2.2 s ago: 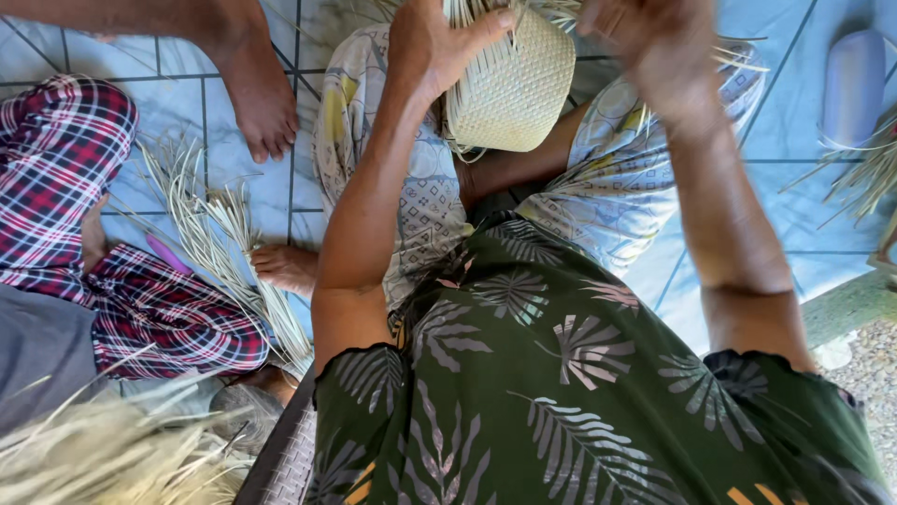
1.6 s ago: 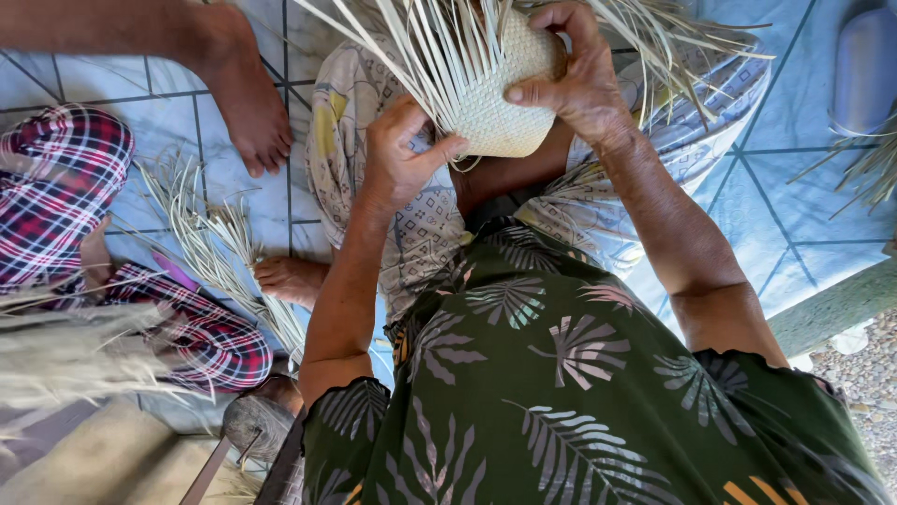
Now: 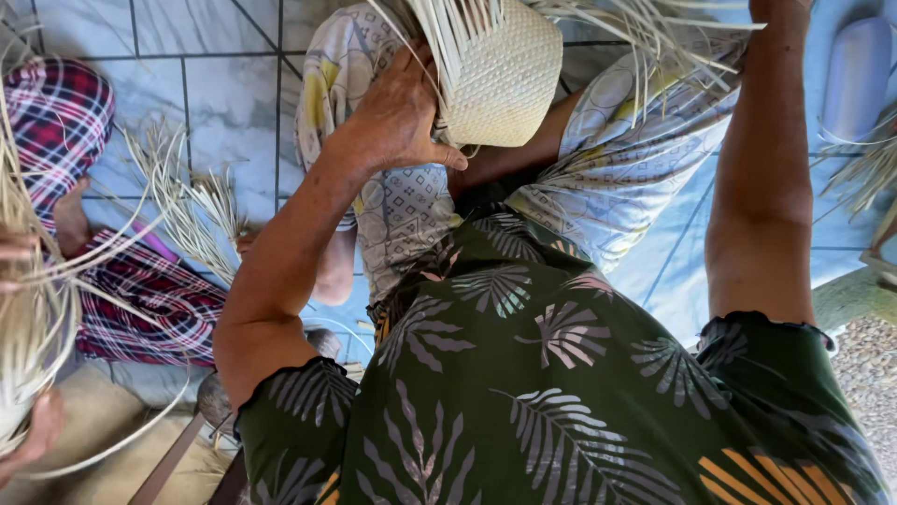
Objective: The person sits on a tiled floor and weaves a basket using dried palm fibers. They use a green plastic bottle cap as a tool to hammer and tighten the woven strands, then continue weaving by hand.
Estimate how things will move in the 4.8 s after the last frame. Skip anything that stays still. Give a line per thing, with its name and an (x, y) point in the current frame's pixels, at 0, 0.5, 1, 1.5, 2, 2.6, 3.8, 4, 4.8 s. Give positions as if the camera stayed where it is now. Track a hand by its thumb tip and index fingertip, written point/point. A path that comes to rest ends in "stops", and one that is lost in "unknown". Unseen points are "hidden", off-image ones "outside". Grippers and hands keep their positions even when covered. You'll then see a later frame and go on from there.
clear bottle with green cap: hidden hidden (530, 31) (548, 66) (535, 106) (536, 41) outside (543, 126) outside
left hand: (464, 171)/(454, 47) (479, 154)/(460, 52) (490, 138)/(457, 51) (499, 146)/(438, 91) (499, 149)/(439, 97) (501, 147)/(450, 75) (497, 146)/(439, 84) stops

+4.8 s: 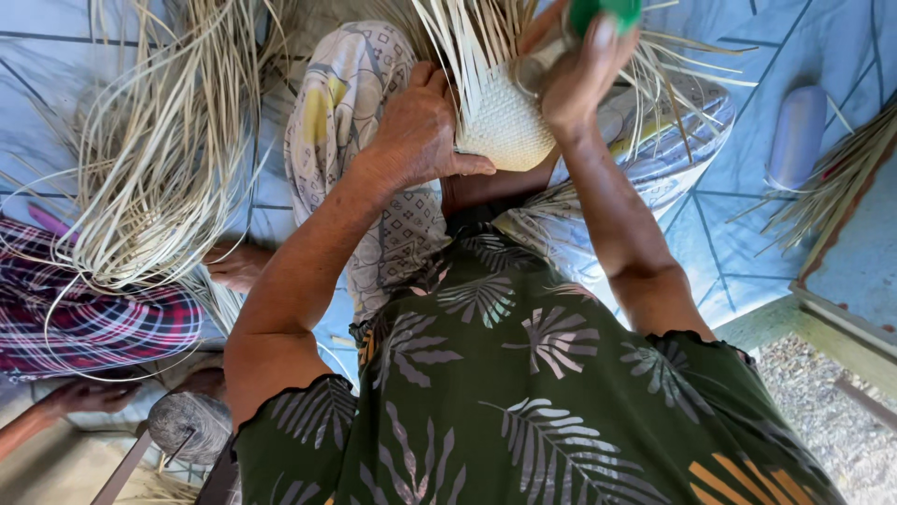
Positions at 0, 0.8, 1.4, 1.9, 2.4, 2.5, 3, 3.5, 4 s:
clear bottle with green cap: (569, 39) (579, 118) (580, 42) (576, 47) (578, 43) (584, 35) (578, 34) stops
left hand: (493, 175)/(445, 99) (493, 176)/(428, 144) (492, 177)/(440, 122) (490, 175)/(432, 132) (494, 176)/(430, 135) (492, 175)/(434, 132) (492, 173)/(464, 74) (492, 173)/(446, 96) (491, 172)/(447, 100)
right hand: (600, 44)/(572, 21) (589, 133)/(574, 73) (615, 28)/(578, 13) (592, 55)/(577, 9) (605, 54)/(596, 15) (611, 30)/outside (618, 17)/(561, 22) (642, 21)/(574, 27) (622, 14)/(584, 25)

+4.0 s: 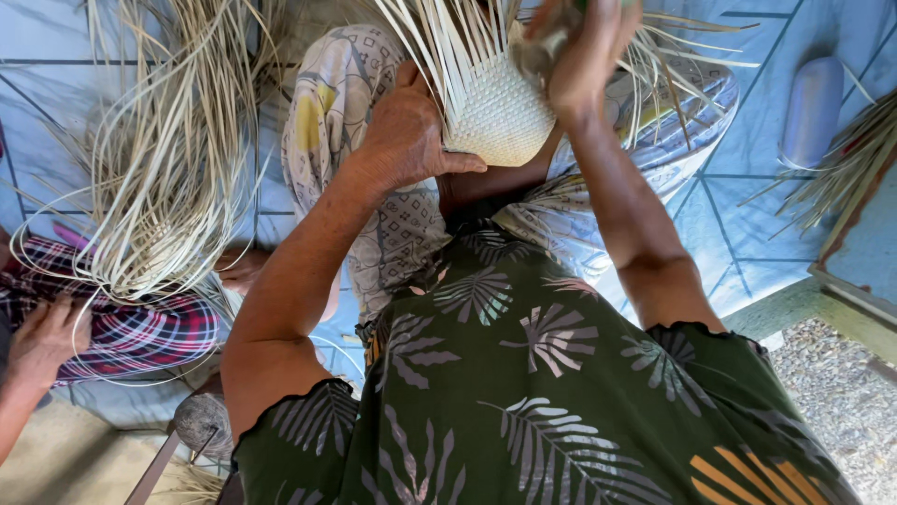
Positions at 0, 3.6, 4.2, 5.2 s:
clear bottle with green cap: (552, 31) hidden (575, 129) (615, 118)
left hand: (483, 175)/(436, 106) (486, 168)/(447, 73) (483, 170)/(445, 66) (471, 152)/(459, 78)

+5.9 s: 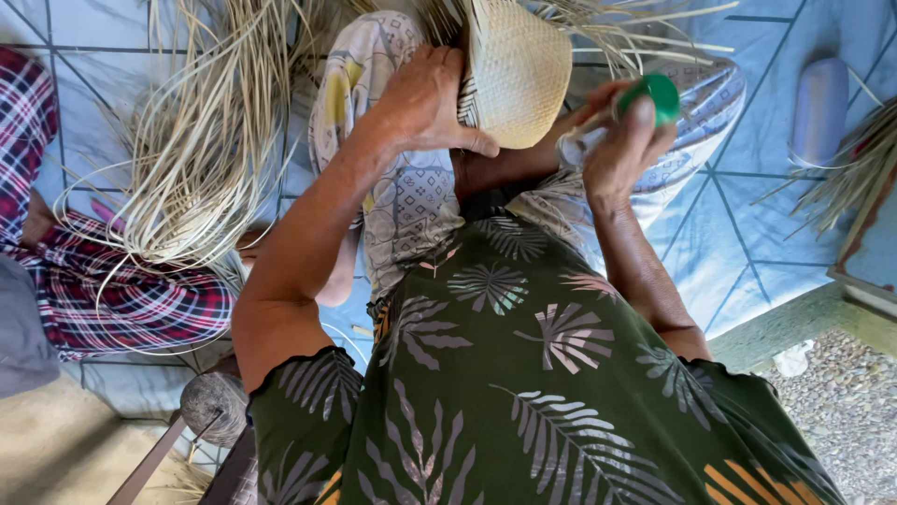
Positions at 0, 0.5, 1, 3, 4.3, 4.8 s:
partly woven palm basket: (514, 76) (508, 81) (499, 92) (511, 80) (524, 71) (521, 71)
clear bottle with green cap: (614, 125) (558, 75) (502, 26) (520, 7) (557, 132) (566, 116)

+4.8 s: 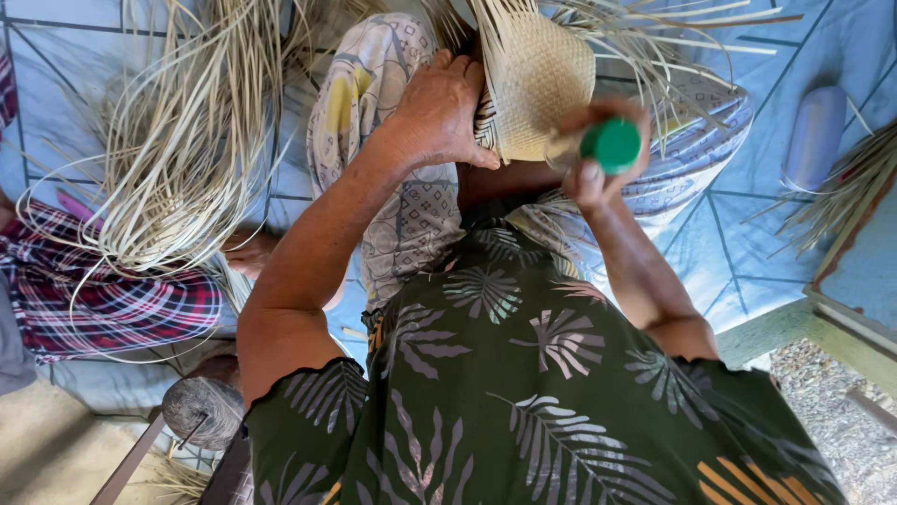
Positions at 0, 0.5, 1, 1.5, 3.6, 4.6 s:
clear bottle with green cap: (589, 149) (612, 91) (581, 27) (562, 13) (572, 54) hidden
right hand: (587, 145)/(603, 100) (612, 89)/(597, 57) (631, 35)/(600, 36) outside (576, 52)/(573, 34) unknown

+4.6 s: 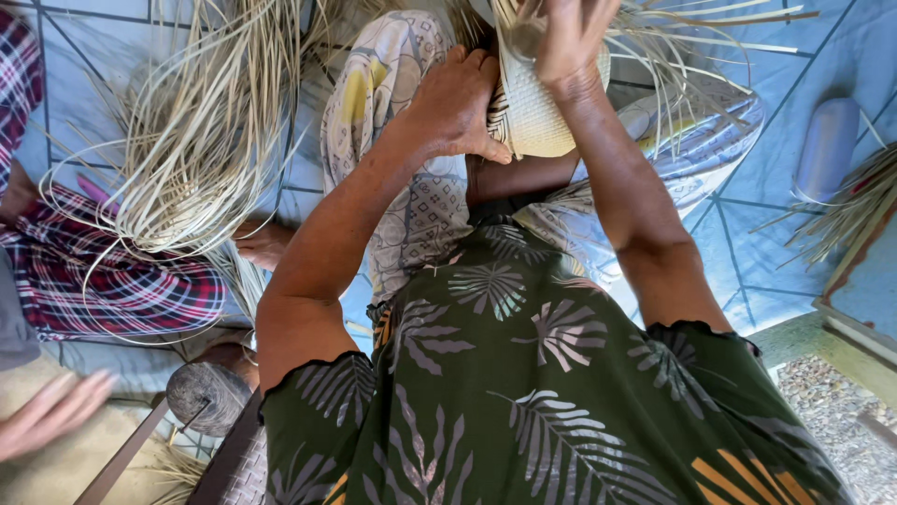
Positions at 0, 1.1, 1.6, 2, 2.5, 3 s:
clear bottle with green cap: hidden (580, 30) (575, 24) (583, 31) (593, 39) (617, 81)

